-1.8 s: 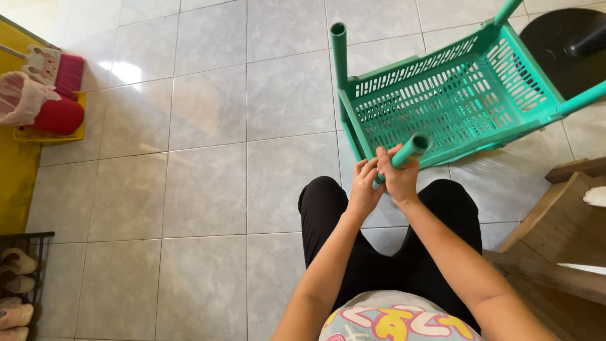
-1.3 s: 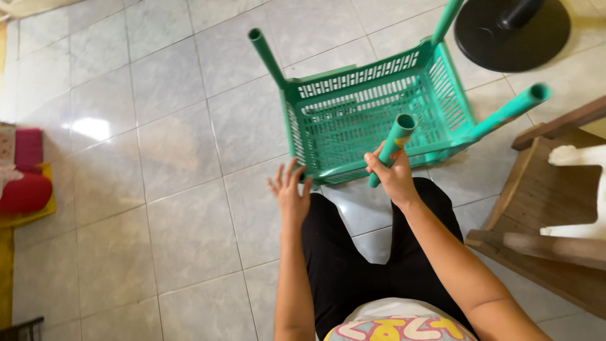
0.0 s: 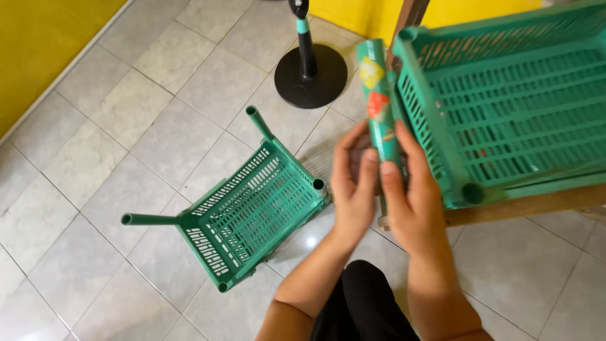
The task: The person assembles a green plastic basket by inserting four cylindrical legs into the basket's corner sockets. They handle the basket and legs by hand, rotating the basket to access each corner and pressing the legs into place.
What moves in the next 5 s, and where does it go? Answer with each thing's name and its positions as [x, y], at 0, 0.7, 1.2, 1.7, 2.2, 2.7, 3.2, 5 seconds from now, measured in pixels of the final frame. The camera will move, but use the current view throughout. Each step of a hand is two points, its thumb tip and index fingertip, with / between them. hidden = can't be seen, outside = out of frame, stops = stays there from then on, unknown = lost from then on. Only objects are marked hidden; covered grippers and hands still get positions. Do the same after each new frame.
green plastic basket: [254, 213] [254, 213] [254, 213] [254, 213] [283, 202] [279, 189] [281, 191] [314, 181]
green plastic tube leg: [381, 109] [412, 95] hidden hidden hidden hidden hidden hidden
green plastic tube leg: [320, 188] [320, 188] [320, 188] [320, 188] [348, 179] [359, 163] [343, 152] hidden
left hand: [374, 152]/[366, 123] [415, 103]/[418, 108] [360, 182]/[357, 178] [333, 195]/[327, 192] [342, 196]/[335, 185] [349, 186]/[343, 176] [352, 196]/[345, 188] [503, 23]/outside
right hand: [387, 164]/[399, 125] [425, 108]/[431, 95] [363, 174]/[359, 172] [344, 182]/[344, 176] [335, 178]/[341, 178] [339, 160]/[349, 167] [334, 169]/[341, 165] [525, 25]/[534, 9]

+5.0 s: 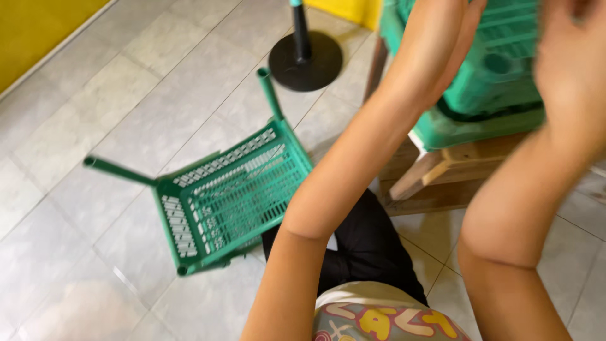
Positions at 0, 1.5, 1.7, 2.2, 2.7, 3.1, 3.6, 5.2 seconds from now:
green plastic basket: [235, 197] [236, 163] [238, 164] [238, 160] [235, 157] [237, 156] [239, 171] [259, 183]
green plastic tube leg: [271, 95] [310, 186] [315, 188] [303, 192] [288, 197] [286, 183] [265, 190] [521, 29]
green plastic tube leg: [121, 171] [121, 171] [121, 171] [121, 171] [121, 171] [121, 171] [314, 108] hidden
left hand: [494, 16]/outside [306, 210]/[296, 199] [308, 210]/[302, 202] [301, 216]/[293, 206] [288, 220]/[282, 210] [278, 218]/[268, 220] [227, 222]/[220, 239] [510, 37]/[506, 34]
right hand: [522, 17]/outside [292, 190]/[300, 193] [296, 188]/[305, 195] [285, 202]/[296, 206] [275, 208]/[280, 206] [268, 203]/[273, 200] [270, 199]/[270, 191] [531, 57]/[540, 41]

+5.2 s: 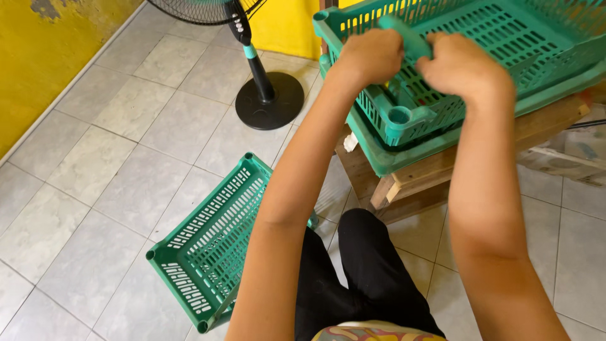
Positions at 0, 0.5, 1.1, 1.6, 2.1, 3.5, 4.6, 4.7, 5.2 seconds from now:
green plastic basket: [216, 242] [216, 242] [217, 212] [219, 216] [224, 207] [225, 217] [229, 211] stops
green plastic tube leg: hidden hidden [283, 174] [285, 175] [290, 172] [284, 154] [433, 24] [432, 36] hidden
right hand: [423, 63]/[428, 49] [439, 44]/[440, 35] [305, 187]/[305, 168] [300, 187]/[302, 175] [296, 178]/[305, 185] [297, 169]/[309, 173] [440, 49]/[444, 25] [441, 61]/[444, 38] [451, 17]/outside

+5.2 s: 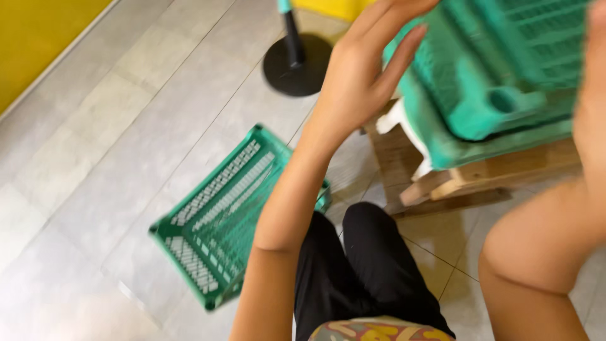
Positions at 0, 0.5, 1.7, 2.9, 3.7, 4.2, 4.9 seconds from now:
green plastic basket: [227, 216] [231, 199] [218, 221] [221, 215] [220, 213] [223, 214] [229, 203]
left hand: [407, 53]/[412, 32] [295, 205]/[290, 195] [300, 237]/[291, 239] [283, 257]/[273, 258] [290, 248]/[288, 251] [290, 247]/[291, 252] [286, 251]/[281, 256]
right hand: [516, 60]/[535, 37] [318, 176]/[311, 158] [285, 239]/[290, 226] [277, 249]/[283, 237] [269, 254]/[278, 236] [273, 254]/[269, 244] [263, 229]/[270, 208]

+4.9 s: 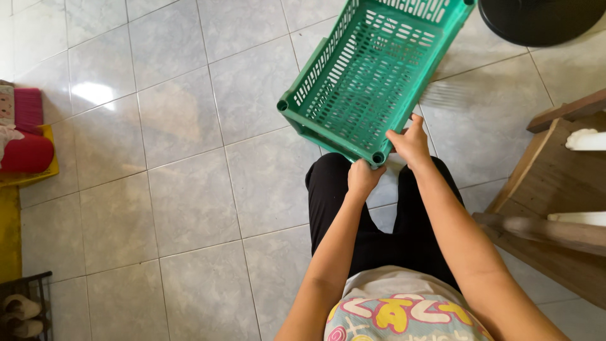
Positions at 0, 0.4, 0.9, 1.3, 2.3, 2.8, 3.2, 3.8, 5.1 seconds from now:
green plastic basket: [377, 74] [378, 67] [341, 87] [338, 95] [339, 100] [340, 89] [350, 87] [338, 71] [355, 87]
left hand: [385, 167]/[374, 166] [332, 152]/[326, 152] [374, 162]/[368, 154] [408, 169]/[395, 168] [404, 171]/[396, 166] [383, 157]/[392, 157] [405, 168]/[398, 159] [357, 157]/[338, 141] [323, 164]/[312, 162]
right hand: [388, 131]/[410, 113] [363, 134]/[374, 126] [413, 147]/[438, 124] [401, 167]/[408, 152] [398, 171]/[405, 159] [386, 162]/[399, 151] [394, 156]/[409, 145] [431, 102]/[455, 78] [398, 163]/[402, 147]

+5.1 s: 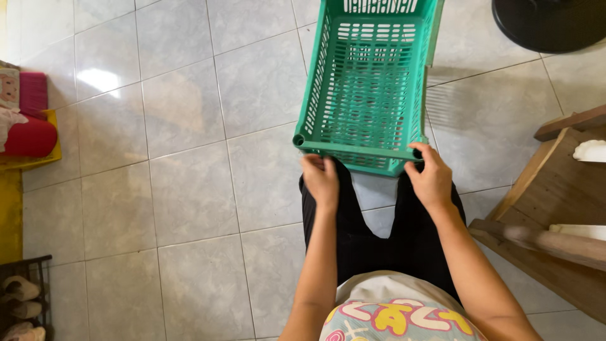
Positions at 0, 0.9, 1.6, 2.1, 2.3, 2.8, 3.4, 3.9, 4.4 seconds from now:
green plastic basket: [369, 81] [369, 79] [371, 74] [374, 76] [367, 81] [381, 73] [375, 59] [369, 66] [366, 60]
green plastic basket with attached posts: [374, 167] [382, 161] [381, 160] [387, 158] [392, 166] [362, 157] [367, 121] [357, 105] [378, 101]
left hand: [331, 159]/[319, 156] [314, 150]/[305, 137] [316, 152]/[310, 143] [317, 151]/[308, 141] [315, 152]/[303, 143] [412, 146]/[414, 154] [364, 133]/[366, 135] [366, 150]/[355, 146] [343, 146]/[325, 136]
right hand: [408, 160]/[413, 144] [313, 151]/[315, 142] [311, 151]/[302, 138] [307, 143]/[297, 130] [323, 152]/[317, 134] [421, 158]/[432, 150] [384, 169]/[398, 144] [383, 117]/[400, 108] [360, 111]/[370, 104]

